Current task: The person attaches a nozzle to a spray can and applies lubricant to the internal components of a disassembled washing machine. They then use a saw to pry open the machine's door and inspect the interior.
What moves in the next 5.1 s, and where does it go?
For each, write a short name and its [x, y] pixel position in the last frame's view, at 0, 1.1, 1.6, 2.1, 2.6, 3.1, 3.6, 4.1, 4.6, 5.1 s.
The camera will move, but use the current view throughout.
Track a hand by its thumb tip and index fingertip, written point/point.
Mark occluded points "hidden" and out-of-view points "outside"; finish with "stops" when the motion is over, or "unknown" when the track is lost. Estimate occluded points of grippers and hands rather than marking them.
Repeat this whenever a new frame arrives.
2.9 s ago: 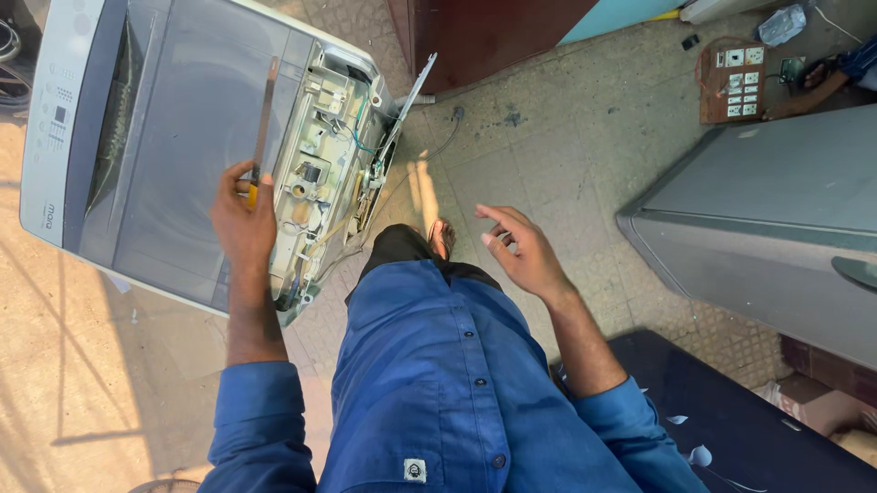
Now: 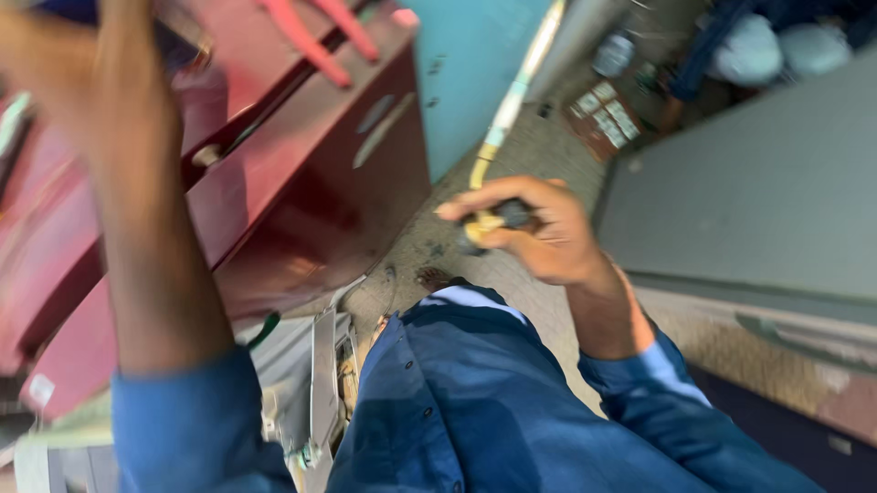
metal torch nozzle with black knob: [493, 141] [532, 220] [522, 226] [587, 196] [626, 166] [699, 69] outside outside outside outside
blue gas can: hidden [473, 312] [474, 317] [510, 295] [549, 245] [613, 118] [641, 26] outside outside outside
right hand: [489, 238]/[479, 202] [507, 297]/[501, 265] [497, 315]/[483, 274] [537, 296]/[548, 275] [586, 246]/[584, 235] [634, 123]/[654, 102] [647, 41]/outside outside outside outside

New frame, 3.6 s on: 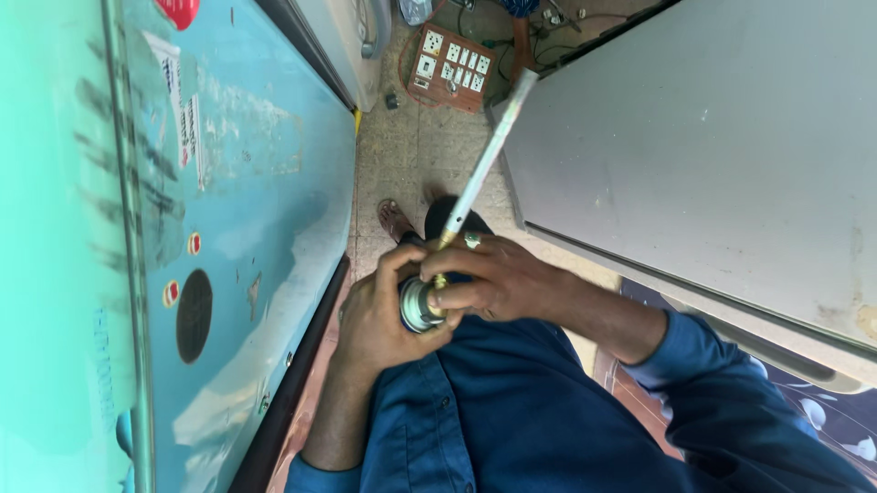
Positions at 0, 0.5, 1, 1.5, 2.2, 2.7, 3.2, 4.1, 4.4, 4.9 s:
metal torch nozzle with black knob: [462, 208] [454, 121] [461, 74] [452, 66] [456, 79] [461, 72] [467, 87] [411, 119] [393, 181] [369, 411]
blue gas can: [419, 305] [406, 230] [397, 181] [398, 184] [407, 190] [420, 179] [422, 147] [433, 168] [433, 231] [429, 428]
left hand: [459, 314]/[417, 249] [448, 231]/[396, 173] [439, 179]/[380, 139] [440, 182]/[376, 142] [442, 186]/[395, 151] [447, 177]/[423, 141] [458, 141]/[431, 128] [416, 170]/[384, 168] [420, 252]/[385, 244] [414, 467]/[400, 439]
right hand: [435, 314]/[435, 298] [432, 233]/[417, 214] [416, 186]/[403, 142] [417, 183]/[399, 136] [428, 185]/[410, 150] [437, 157]/[430, 118] [456, 115]/[470, 119] [409, 146]/[416, 149] [403, 215]/[402, 214] [403, 411]/[389, 409]

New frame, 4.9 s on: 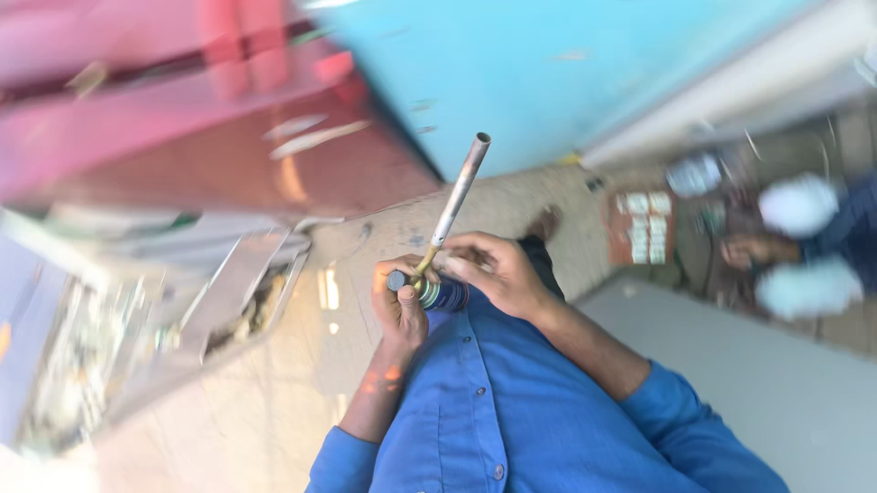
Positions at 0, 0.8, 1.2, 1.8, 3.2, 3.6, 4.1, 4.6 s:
metal torch nozzle with black knob: [443, 227] [208, 299] [181, 307] [155, 365] [324, 348] [325, 341] [331, 341] [333, 337]
blue gas can: [445, 294] [242, 351] [198, 358] [138, 413] [273, 380] [273, 374] [279, 370] [283, 375]
steel gas lighter with yellow grip: hidden hidden hidden hidden [418, 390] [426, 443] [419, 435] [433, 393]
left hand: [409, 292]/[412, 272] [192, 389]/[208, 352] [158, 380]/[175, 354] [107, 421]/[133, 394] [267, 370]/[272, 352] [277, 362]/[279, 348] [282, 358]/[281, 348] [289, 359]/[286, 353]
right hand: [454, 261]/[445, 248] [199, 238]/[185, 227] outside outside [431, 438]/[427, 402] outside/[451, 488] outside/[444, 483] [494, 471]/[461, 437]

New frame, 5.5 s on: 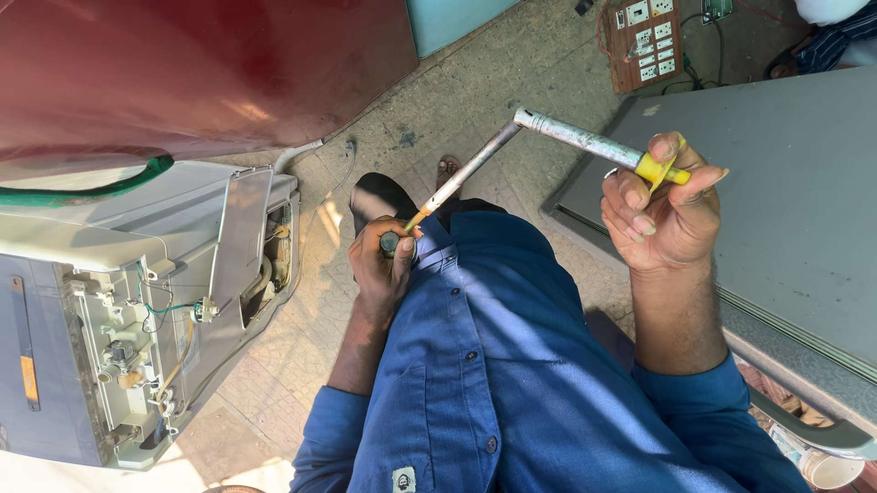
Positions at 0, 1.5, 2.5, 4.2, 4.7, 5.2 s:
metal torch nozzle with black knob: [441, 194] [408, 185] [394, 199] outside [80, 457] [62, 420]
blue gas can: [414, 246] [388, 244] [368, 261] outside outside [82, 471]
steel gas lighter with yellow grip: [603, 148] [642, 111] [574, 135] hidden hidden hidden
left hand: [414, 234]/[403, 230] [380, 237]/[375, 224] [373, 257]/[361, 238] outside outside [53, 466]/[75, 447]
right hand: [717, 172]/[662, 166] [734, 132]/[689, 126] [648, 140]/[610, 135] unknown

